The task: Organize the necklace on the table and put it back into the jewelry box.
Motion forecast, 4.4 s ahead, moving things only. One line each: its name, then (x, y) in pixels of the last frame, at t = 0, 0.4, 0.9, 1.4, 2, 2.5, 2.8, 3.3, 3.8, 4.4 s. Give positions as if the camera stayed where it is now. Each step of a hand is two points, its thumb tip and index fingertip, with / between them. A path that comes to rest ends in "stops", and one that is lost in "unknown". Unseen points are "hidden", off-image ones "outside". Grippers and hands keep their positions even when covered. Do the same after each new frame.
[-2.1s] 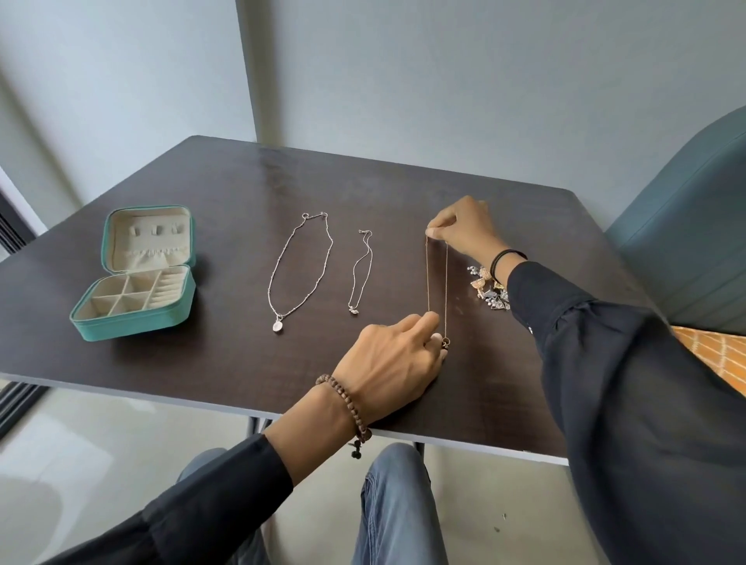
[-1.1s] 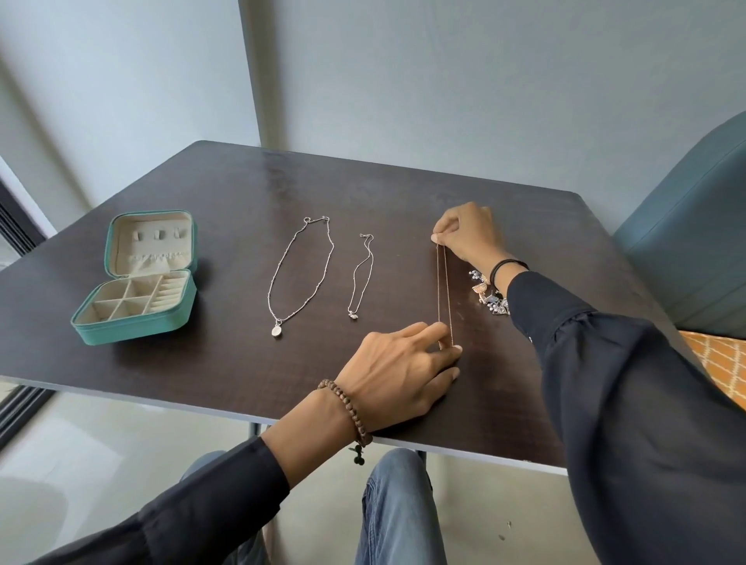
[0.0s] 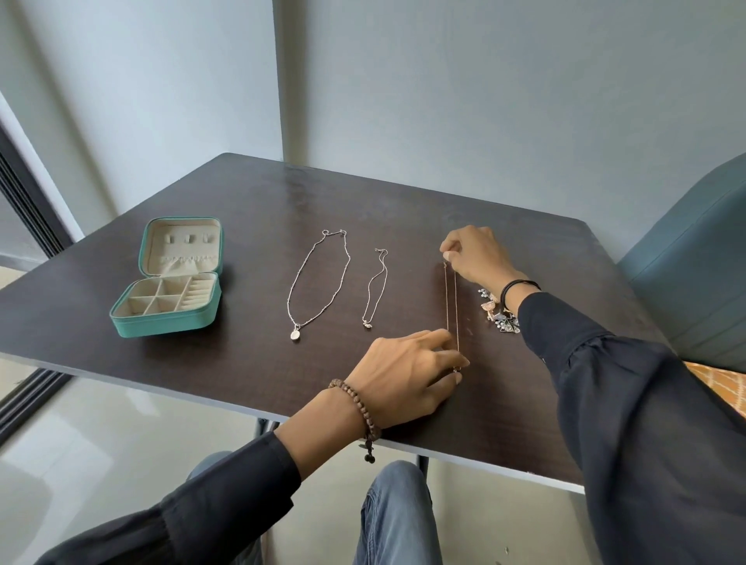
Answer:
short silver necklace with small pendant: (377, 289) (377, 289) (369, 287) (366, 279) (360, 286) (365, 293) (374, 294) (379, 302) (380, 306) (394, 278)
left hand: (461, 368)/(469, 362) (387, 326)/(388, 327) (367, 324)/(373, 324) (370, 328)/(376, 328) (374, 224)/(376, 227) (388, 221)/(388, 230) (389, 214)/(392, 227) (390, 202)/(395, 214) (372, 203)/(383, 215) (396, 244)/(385, 256)
right hand: (454, 252)/(442, 253) (396, 255)/(394, 258) (385, 249)/(387, 256) (387, 226)/(386, 239) (385, 214)/(382, 226) (409, 227)/(397, 220) (415, 221)/(403, 213) (403, 227)/(400, 201) (415, 224)/(400, 214) (411, 185)/(408, 204)

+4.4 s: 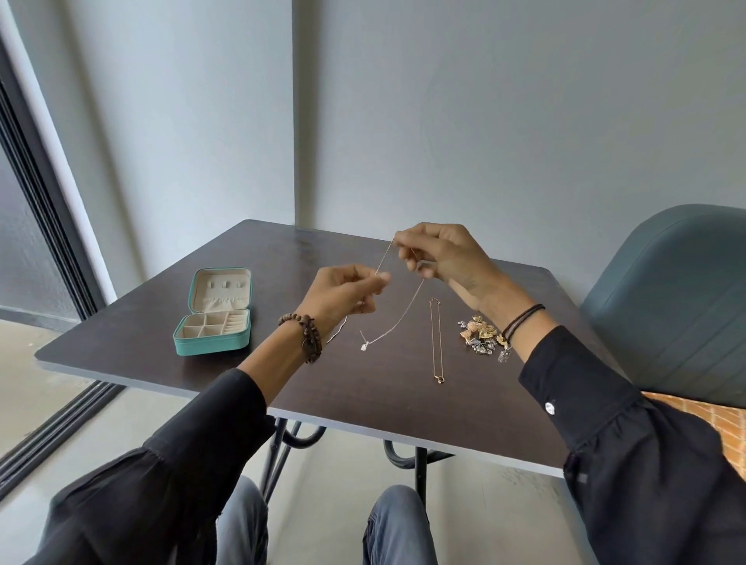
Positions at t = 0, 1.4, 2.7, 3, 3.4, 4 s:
short silver necklace with small pendant: (388, 298) (395, 326) (394, 333) stops
long silver necklace with oval pendant: (337, 331) (337, 331) (337, 331) (337, 331) (338, 318) (337, 315)
left hand: (389, 278)/(382, 286) (385, 359)/(387, 360) (345, 331)/(346, 333) (338, 336)/(339, 330) (332, 337)/(336, 332) (320, 286)/(324, 278)
right hand: (398, 238)/(396, 250) (397, 286)/(397, 288) (366, 284)/(367, 286) (348, 273)/(344, 270) (349, 283)/(353, 290) (335, 259)/(329, 262)

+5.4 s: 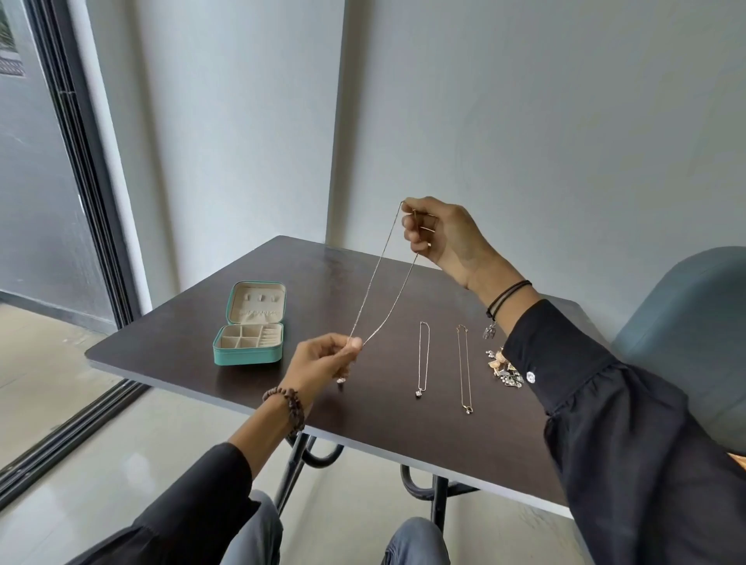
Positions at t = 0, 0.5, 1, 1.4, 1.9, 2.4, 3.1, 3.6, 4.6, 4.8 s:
long silver necklace with oval pendant: (381, 291) (402, 298) (378, 301) (374, 320) (374, 339) (377, 346) (380, 353) (376, 347) (384, 342) (389, 338)
left hand: (361, 345)/(359, 352) (383, 378)/(381, 392) (352, 364)/(355, 370) (357, 378)/(358, 397) (367, 392)/(352, 412) (379, 397)/(353, 411) (361, 356)/(358, 399) (369, 306)/(370, 297) (371, 254)/(378, 240) (375, 250)/(386, 242)
right hand: (405, 207)/(404, 214) (419, 202)/(418, 206) (405, 226)/(407, 234) (397, 263)/(396, 267) (388, 296)/(386, 299) (388, 305)/(387, 306) (388, 299)/(391, 302) (376, 287)/(384, 298) (394, 368)/(386, 376) (402, 352)/(392, 362)

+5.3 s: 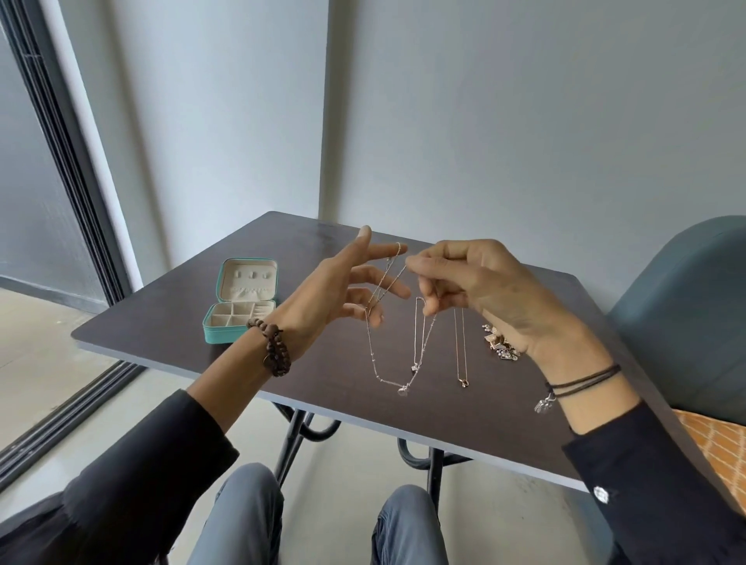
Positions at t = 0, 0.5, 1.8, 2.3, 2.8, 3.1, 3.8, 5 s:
long silver necklace with oval pendant: (394, 324) (393, 329) (389, 317) (381, 326) (388, 321) (388, 324) (366, 331) (301, 324)
left hand: (371, 229)/(410, 251) (379, 245)/(421, 297) (373, 247)/(406, 280) (379, 256)/(414, 306) (361, 263)/(394, 312) (370, 266)/(373, 307) (375, 299)/(372, 322) (306, 285)/(309, 310)
right hand: (411, 261)/(414, 282) (418, 260)/(415, 265) (405, 284)/(399, 295) (412, 282)/(404, 301) (405, 300)/(405, 285) (399, 310)/(397, 305) (381, 300)/(386, 320) (310, 294)/(311, 317)

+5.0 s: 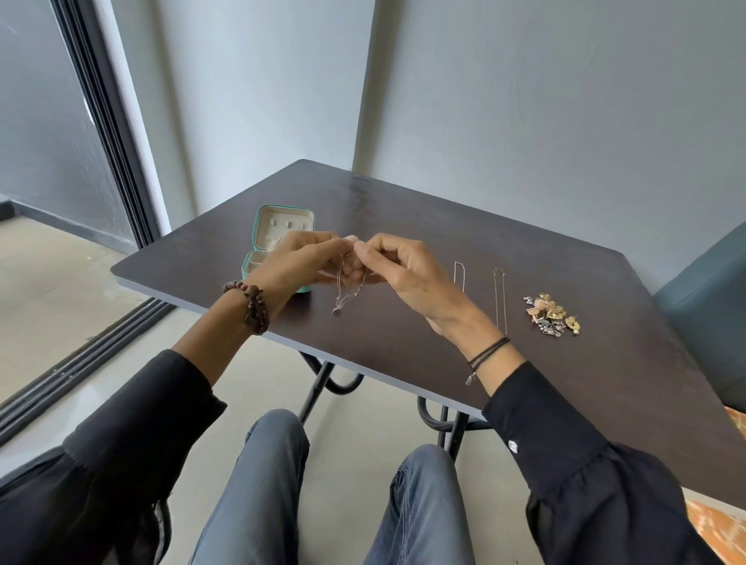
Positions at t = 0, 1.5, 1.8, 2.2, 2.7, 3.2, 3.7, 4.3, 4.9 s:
long silver necklace with oval pendant: (347, 280) (358, 241) (389, 254) (387, 264) (380, 274) (381, 274) (383, 276) (382, 278) (373, 270)
teal jewelry box: (277, 242) (361, 282) (394, 301) (397, 306) (395, 307) (394, 308) (396, 310) (397, 311) (390, 304)
left hand: (356, 237)/(355, 265) (330, 251)/(336, 264) (366, 269)/(372, 279) (372, 271)/(377, 277) (371, 274)/(373, 276) (371, 275)/(373, 272) (373, 279)/(375, 272) (373, 279)/(377, 272) (366, 272)/(370, 270)
right hand: (360, 248)/(358, 273) (362, 201)/(356, 219) (396, 222)/(389, 237) (393, 236)/(388, 249) (386, 246)/(391, 250) (399, 249)/(396, 251) (393, 243)/(400, 249) (399, 242)/(402, 250) (402, 268)/(400, 251)

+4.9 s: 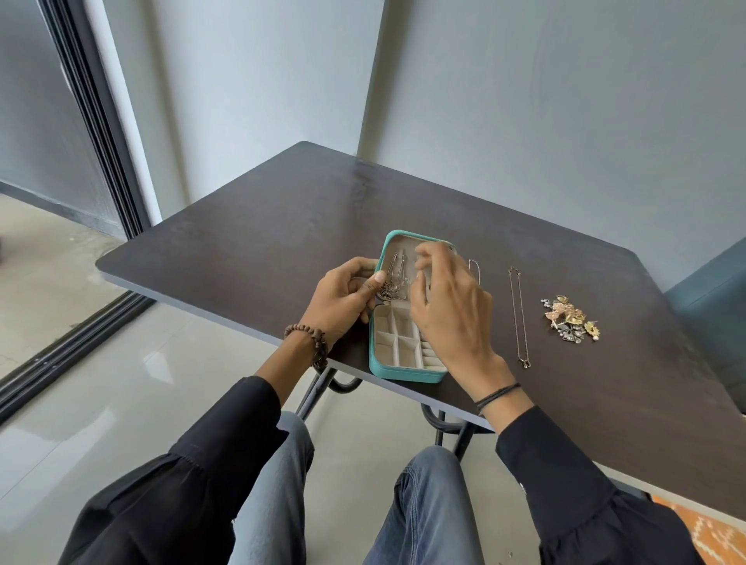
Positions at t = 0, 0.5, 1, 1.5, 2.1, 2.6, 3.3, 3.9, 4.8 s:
short silver necklace with small pendant: (474, 273) (474, 273) (474, 273) (474, 273) (474, 273) (493, 304) (527, 304) (575, 309) (626, 260)
left hand: (383, 273)/(386, 270) (376, 267)/(379, 271) (370, 262)/(370, 256) (449, 252)/(456, 251) (477, 256)/(469, 248) (479, 261)/(478, 251) (491, 253)/(495, 261) (510, 215)/(517, 263) (548, 156)/(550, 165)
right hand: (424, 271)/(421, 252) (408, 301)/(400, 280) (421, 292)/(417, 285) (479, 270)/(479, 267) (481, 263)/(484, 271) (482, 273)/(489, 267) (503, 268)/(514, 268) (553, 249)/(554, 242) (523, 297)/(508, 294)

